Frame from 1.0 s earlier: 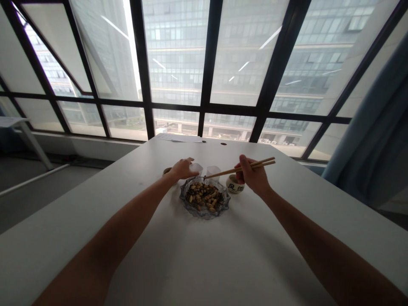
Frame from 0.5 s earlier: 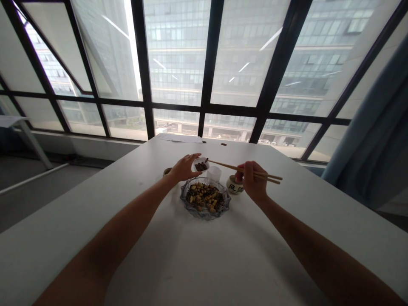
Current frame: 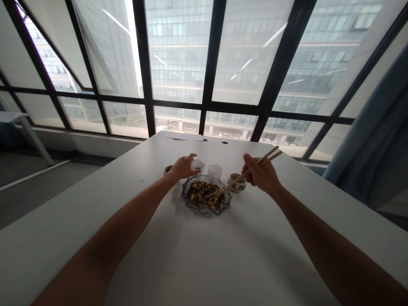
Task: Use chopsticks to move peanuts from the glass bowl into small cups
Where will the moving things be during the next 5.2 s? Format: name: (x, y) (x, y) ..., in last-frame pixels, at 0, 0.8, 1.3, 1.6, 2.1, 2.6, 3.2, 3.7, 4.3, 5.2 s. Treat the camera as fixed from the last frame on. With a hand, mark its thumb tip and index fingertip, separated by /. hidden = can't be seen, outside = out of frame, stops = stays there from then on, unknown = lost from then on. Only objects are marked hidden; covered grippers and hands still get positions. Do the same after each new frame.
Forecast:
pair of wooden chopsticks: (247, 172) (229, 182) (225, 182) (223, 184) (228, 179) (234, 171) (253, 159) (266, 161) (282, 165) (256, 169)
ceramic cup with black characters: (168, 169) (168, 169) (168, 169) (168, 169) (168, 169) (175, 174) stops
left hand: (199, 170)/(196, 156) (198, 171)/(193, 159) (198, 171)/(193, 160) (199, 171)/(193, 160) (199, 170)/(193, 158) (171, 183)/(177, 168) (186, 175)/(181, 160) (220, 176)/(218, 159) (236, 193)/(240, 175) (205, 167)/(205, 157)
right hand: (243, 153)/(243, 174) (218, 172)/(224, 186) (216, 173)/(220, 186) (212, 180)/(218, 189) (221, 170)/(221, 180) (240, 157)/(234, 169) (265, 143)/(253, 158) (279, 146)/(268, 159) (287, 151)/(281, 163) (249, 156)/(248, 172)

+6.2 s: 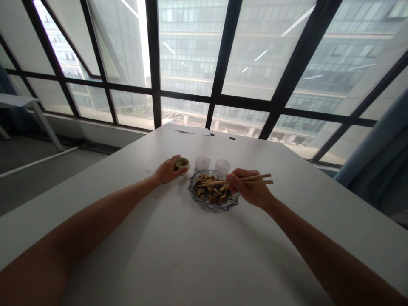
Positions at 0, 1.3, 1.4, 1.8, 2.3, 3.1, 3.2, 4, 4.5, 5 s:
pair of wooden chopsticks: (235, 182) (239, 173) (247, 169) (280, 159) (265, 174) (249, 176) (252, 174) (253, 169) (252, 168) (258, 162)
right hand: (225, 177)/(230, 187) (236, 161)/(235, 173) (245, 155)/(243, 169) (269, 148)/(275, 162) (256, 159)/(262, 173) (239, 168)/(249, 179) (240, 165)/(250, 176) (248, 157)/(251, 169) (244, 159)/(249, 170) (262, 150)/(261, 161)

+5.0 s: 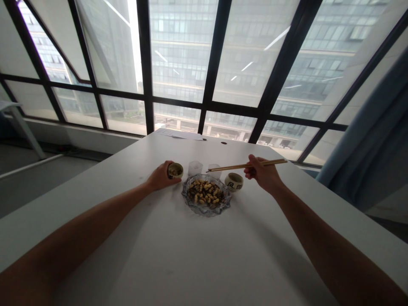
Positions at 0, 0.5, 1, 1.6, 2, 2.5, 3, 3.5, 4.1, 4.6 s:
pair of wooden chopsticks: (247, 166) (248, 165) (252, 164) (254, 163) (242, 169) (259, 171) (245, 171) (243, 179) (250, 178) (249, 179)
small translucent plastic cup: (195, 168) (195, 168) (195, 168) (199, 162) (203, 163) (197, 168) stops
left hand: (180, 180)/(174, 165) (180, 180)/(175, 165) (188, 165)/(182, 154) (199, 169)/(203, 154) (204, 170)/(206, 153) (201, 170)/(198, 157) (184, 170)/(181, 162) (183, 173)/(180, 163) stops
right hand: (249, 154)/(249, 165) (246, 155)/(247, 166) (253, 154)/(251, 164) (258, 151)/(255, 161) (239, 161)/(239, 170) (252, 154)/(252, 174) (238, 161)/(238, 173) (231, 172)/(239, 186) (236, 171)/(244, 185) (235, 173)/(245, 186)

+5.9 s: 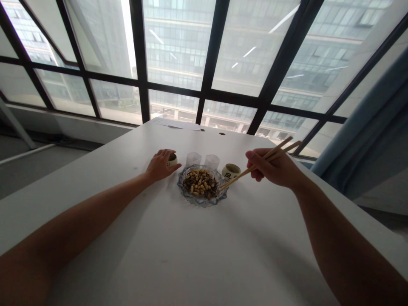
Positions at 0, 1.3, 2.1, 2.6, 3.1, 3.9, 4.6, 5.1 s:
pair of wooden chopsticks: (258, 165) (246, 171) (287, 152) (288, 154) (273, 159) (243, 165) stops
left hand: (180, 165)/(176, 154) (180, 165)/(177, 154) (233, 176)/(230, 158) (232, 183)/(237, 167) (235, 183)/(233, 169) (173, 160)/(171, 152) (175, 164)/(168, 152) (174, 164)/(169, 153)
right hand: (244, 153)/(249, 169) (233, 164)/(243, 176) (277, 140)/(277, 154) (278, 141)/(278, 156) (258, 151)/(264, 163) (232, 156)/(238, 167) (228, 164)/(237, 172) (226, 163)/(235, 173)

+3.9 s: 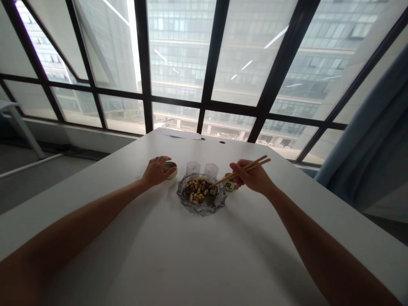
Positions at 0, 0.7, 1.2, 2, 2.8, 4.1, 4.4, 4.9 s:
pair of wooden chopsticks: (239, 173) (238, 176) (238, 176) (246, 166) (250, 165) (247, 166) (239, 169) (234, 176)
small translucent plastic cup: (193, 168) (193, 168) (193, 168) (193, 168) (193, 168) (202, 162) (200, 161) (191, 166)
left hand: (174, 168)/(172, 161) (175, 172)/(169, 161) (175, 172)/(169, 161) (175, 173)/(169, 161) (175, 172)/(168, 163) (201, 169)/(204, 151) (202, 167)/(203, 150) (194, 168)/(190, 156)
right hand: (228, 165)/(235, 175) (224, 172)/(234, 180) (222, 171)/(232, 181) (240, 154)/(244, 166) (249, 150)/(250, 162) (245, 156)/(243, 166) (240, 159)/(233, 169) (226, 163)/(229, 177)

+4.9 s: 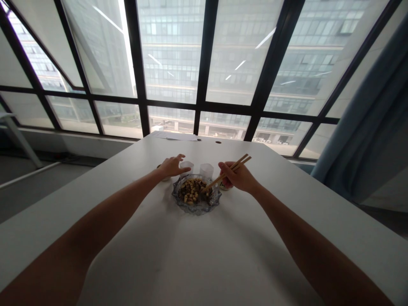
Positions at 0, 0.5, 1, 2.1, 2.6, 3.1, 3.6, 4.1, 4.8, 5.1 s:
pair of wooden chopsticks: (226, 174) (228, 172) (225, 174) (233, 167) (223, 163) (228, 170) (228, 197) (236, 196) (231, 193) (227, 198)
left hand: (189, 169)/(186, 158) (172, 176)/(170, 164) (173, 177)/(170, 165) (173, 176)/(169, 165) (172, 176)/(171, 165) (173, 176)/(166, 162) (173, 181)/(171, 165) stops
right hand: (217, 163)/(222, 176) (217, 165)/(224, 175) (214, 168)/(221, 178) (226, 157)/(231, 168) (215, 156)/(218, 164) (225, 161)/(222, 170) (225, 191)/(223, 196) (244, 179)/(236, 194) (233, 183)/(232, 193) (228, 186)/(227, 198)

